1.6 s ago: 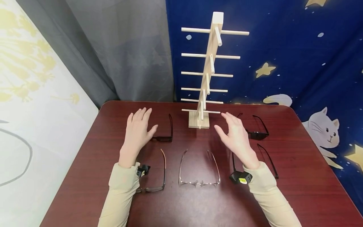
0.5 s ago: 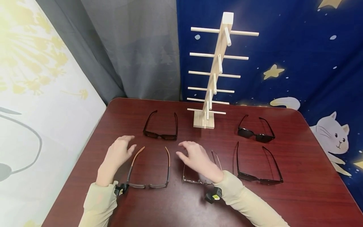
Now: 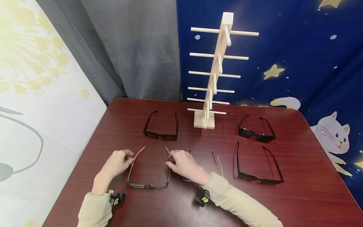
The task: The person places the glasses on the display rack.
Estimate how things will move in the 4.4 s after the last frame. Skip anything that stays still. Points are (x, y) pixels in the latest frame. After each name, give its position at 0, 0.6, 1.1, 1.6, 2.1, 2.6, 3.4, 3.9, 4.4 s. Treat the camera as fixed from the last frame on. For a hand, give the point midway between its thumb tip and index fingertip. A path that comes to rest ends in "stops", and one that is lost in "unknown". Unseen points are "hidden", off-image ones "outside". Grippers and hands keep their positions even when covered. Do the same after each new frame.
gray-framed glasses with orange temples: (147, 186) (147, 186) (148, 186) (145, 186) (144, 178) (155, 168) (180, 162) (193, 160) (199, 156)
left hand: (130, 158) (129, 167) (129, 171) (126, 171) (125, 165) (131, 156) (156, 145) (169, 143) (176, 139)
right hand: (165, 162) (166, 169) (167, 168) (161, 169) (160, 162) (171, 154) (196, 148) (209, 148) (216, 145)

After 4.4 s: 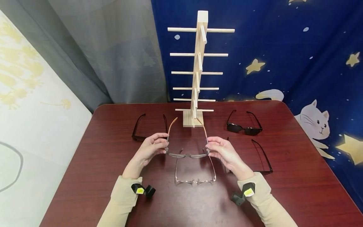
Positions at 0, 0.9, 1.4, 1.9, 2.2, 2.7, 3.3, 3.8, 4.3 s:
gray-framed glasses with orange temples: (187, 156) (193, 128) (193, 124) stops
left hand: (165, 140) (172, 117) (173, 115) (174, 115) (174, 115) (174, 116) (167, 117) (155, 120) (141, 124)
right hand: (204, 143) (208, 120) (207, 116) (207, 117) (206, 117) (206, 117) (209, 120) (201, 126) (186, 132)

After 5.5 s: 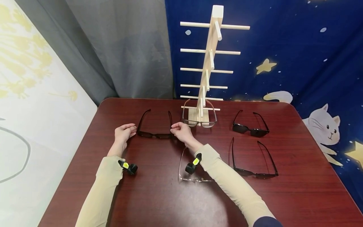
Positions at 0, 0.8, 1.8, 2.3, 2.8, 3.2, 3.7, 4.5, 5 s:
brown sunglasses: (154, 135) (154, 135) (148, 135) (151, 136) (160, 136) (173, 134) (185, 132) (200, 124) (204, 117)
left hand: (131, 126) (134, 126) (126, 126) (129, 126) (137, 123) (149, 119) (162, 116) (176, 112) (180, 106)
right hand: (168, 129) (168, 129) (164, 128) (169, 128) (180, 127) (192, 127) (204, 127) (220, 119) (223, 110)

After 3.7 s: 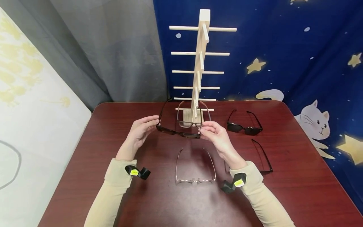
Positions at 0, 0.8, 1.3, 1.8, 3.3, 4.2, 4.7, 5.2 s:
brown sunglasses: (178, 133) (193, 125) (197, 117) (197, 114) stops
left hand: (156, 119) (170, 113) (174, 108) (174, 105) (169, 109) (169, 139) (171, 153) (172, 163)
right hand: (198, 128) (213, 119) (215, 110) (214, 107) (217, 113) (214, 151) (210, 158) (209, 162)

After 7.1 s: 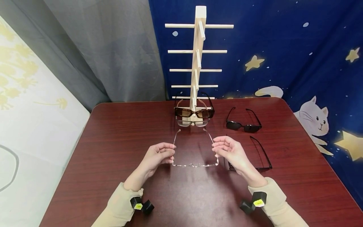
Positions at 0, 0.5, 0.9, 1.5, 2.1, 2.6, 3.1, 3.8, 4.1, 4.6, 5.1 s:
thin metal-framed glasses: (195, 166) (195, 156) (197, 146) (197, 124) (196, 108) (194, 100) stops
left hand: (172, 151) (171, 141) (172, 130) (173, 110) (171, 95) (170, 90) (170, 92) (171, 93) (170, 94) (170, 104) (173, 117)
right hand: (211, 145) (212, 136) (215, 125) (216, 105) (213, 89) (211, 86) (210, 87) (210, 89) (211, 90) (218, 96) (225, 106)

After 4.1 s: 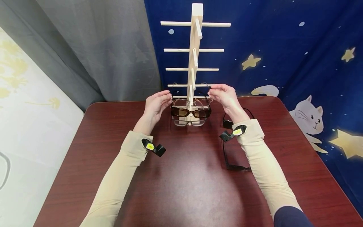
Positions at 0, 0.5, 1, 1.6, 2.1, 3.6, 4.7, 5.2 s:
large black sunglasses: (247, 168) (247, 168) (247, 168) (247, 168) (247, 168) (247, 168) (250, 165) (252, 161)
left hand: (166, 93) (166, 103) (170, 117) (180, 133) (190, 140) (221, 153) (223, 153) (225, 145)
right hand: (207, 89) (215, 95) (222, 105) (231, 118) (243, 128) (265, 150) (262, 154) (267, 149)

